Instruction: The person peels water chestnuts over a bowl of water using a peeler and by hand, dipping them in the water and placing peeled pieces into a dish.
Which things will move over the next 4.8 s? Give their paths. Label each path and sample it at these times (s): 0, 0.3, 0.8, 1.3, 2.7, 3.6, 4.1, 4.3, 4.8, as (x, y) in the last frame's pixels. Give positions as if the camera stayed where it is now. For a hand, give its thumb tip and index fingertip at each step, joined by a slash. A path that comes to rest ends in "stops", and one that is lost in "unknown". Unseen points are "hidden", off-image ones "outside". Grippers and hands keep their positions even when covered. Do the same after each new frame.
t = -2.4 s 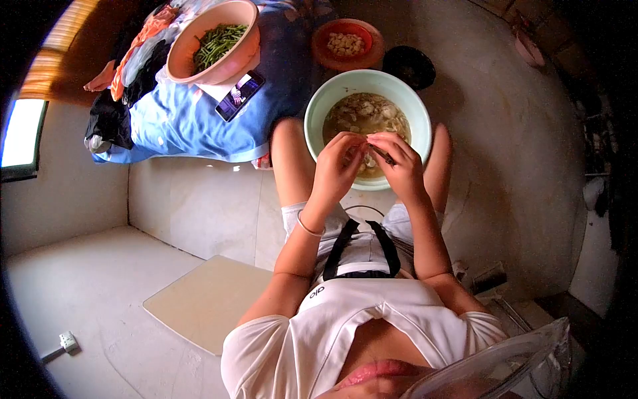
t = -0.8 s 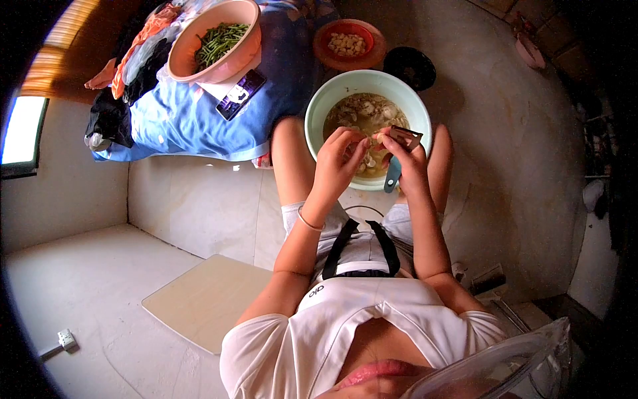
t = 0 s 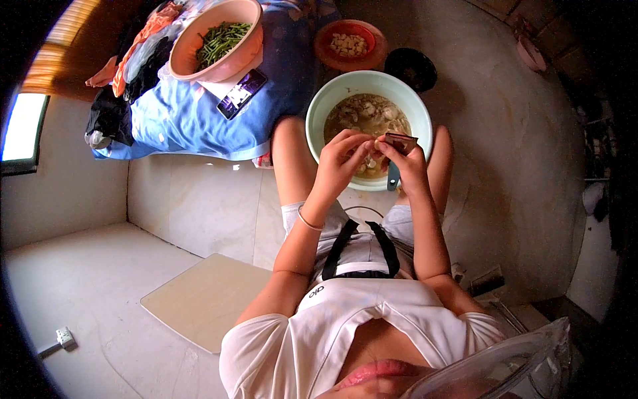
small pale water chestnut: (375, 145) (375, 144) (375, 144) (379, 143) (389, 138) (381, 140) (373, 141) stops
right hand: (382, 141)/(380, 139) (384, 140)/(380, 138) (384, 140)/(381, 139) (385, 141)/(381, 140) (395, 136)/(387, 133) (381, 145)/(381, 137) (375, 145)/(376, 138) (375, 144)/(375, 138) (378, 140)/(375, 137)

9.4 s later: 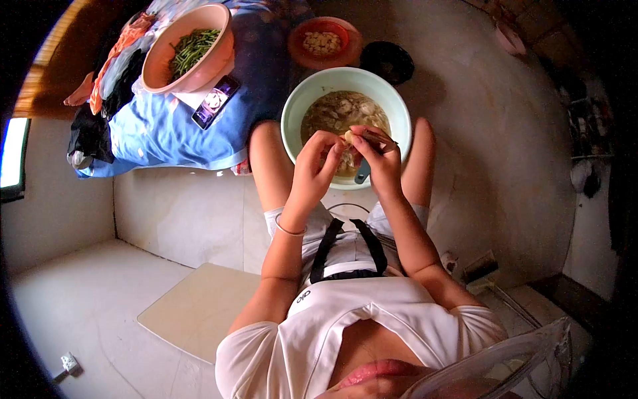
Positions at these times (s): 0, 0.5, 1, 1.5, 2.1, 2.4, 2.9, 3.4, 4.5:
right hand: (355, 137)/(353, 127) (358, 134)/(356, 125) (354, 142)/(351, 135) (353, 140)/(350, 138) (354, 140)/(350, 136) (355, 141)/(352, 135) (351, 141)/(356, 138) (348, 150)/(355, 144) (356, 139)/(354, 134)

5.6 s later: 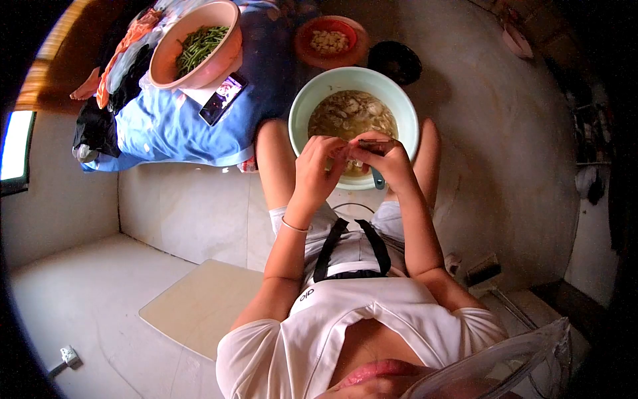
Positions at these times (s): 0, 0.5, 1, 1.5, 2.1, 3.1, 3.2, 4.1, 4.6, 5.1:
teal-handled peeler: (374, 156) (373, 156) (375, 153) (371, 140) (381, 150) (380, 153) (380, 153) (383, 153) (379, 151) (393, 146)
small pale water chestnut: (349, 147) (352, 148) (355, 143) (342, 130) hidden hidden hidden hidden (321, 46) hidden
left hand: (343, 148)/(341, 140) (323, 129)/(323, 127) (338, 128)/(347, 121) (336, 120)/(339, 119) (346, 141)/(344, 143) (347, 122)/(341, 122) (347, 126)/(341, 125) (341, 118)/(340, 114) (326, 43)/(324, 43) (326, 32)/(323, 27)
right hand: (354, 149)/(352, 140) (353, 148)/(352, 141) (355, 145)/(357, 134) (357, 135)/(354, 129) (364, 134)/(361, 126) (364, 139)/(361, 132) (364, 138)/(361, 131) (368, 136)/(365, 130) (367, 137)/(363, 135) (386, 128)/(381, 127)

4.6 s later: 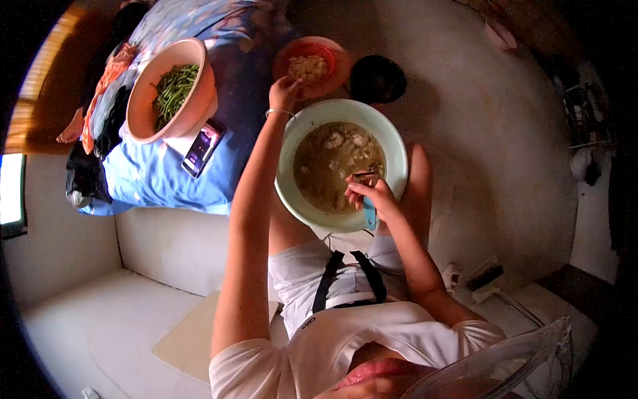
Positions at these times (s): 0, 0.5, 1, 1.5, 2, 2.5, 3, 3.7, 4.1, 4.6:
teal-handled peeler: (367, 196) (381, 186) (381, 184) (379, 186) (375, 188) (360, 187) (361, 187) (362, 193) stops
left hand: (301, 77)/(299, 76) (301, 61)/(298, 55) (337, 171)/(341, 166) (347, 169)/(347, 166) (341, 171)/(339, 169) (342, 165)/(347, 163) (345, 169)/(350, 166) (341, 171)/(349, 168) (346, 173)/(348, 174) (331, 172)/(329, 173)
right hand: (354, 182)/(349, 179) (373, 168)/(367, 167) (380, 163)/(373, 159) (374, 163)/(368, 159) (364, 167)/(361, 164) (347, 168)/(349, 163) (352, 166)/(348, 168) (355, 173)/(351, 168) (358, 172)/(354, 171) (360, 172)/(357, 172)

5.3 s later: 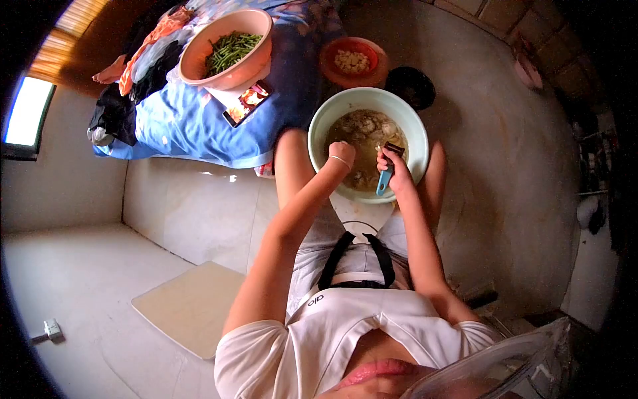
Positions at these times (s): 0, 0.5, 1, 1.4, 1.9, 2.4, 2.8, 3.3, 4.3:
teal-handled peeler: (388, 168) (385, 166) (382, 169) (393, 163) (382, 164) (382, 166) (384, 166) (392, 165) (381, 154)
left hand: (349, 153)/(347, 154) (368, 148)/(366, 148) (367, 148)/(371, 148) (352, 141)/(357, 139) (361, 145)/(368, 145) (363, 147)/(367, 145) (368, 156)/(367, 153) (352, 164)/(352, 164) (350, 141)/(354, 142)
right hand: (384, 147)/(380, 147) (377, 148)/(375, 147) (373, 150)/(371, 148) (381, 145)/(378, 148) (368, 147)/(371, 143) (373, 147)/(372, 145) (381, 145)/(379, 145) (390, 141)/(387, 142) (373, 153)/(378, 149)

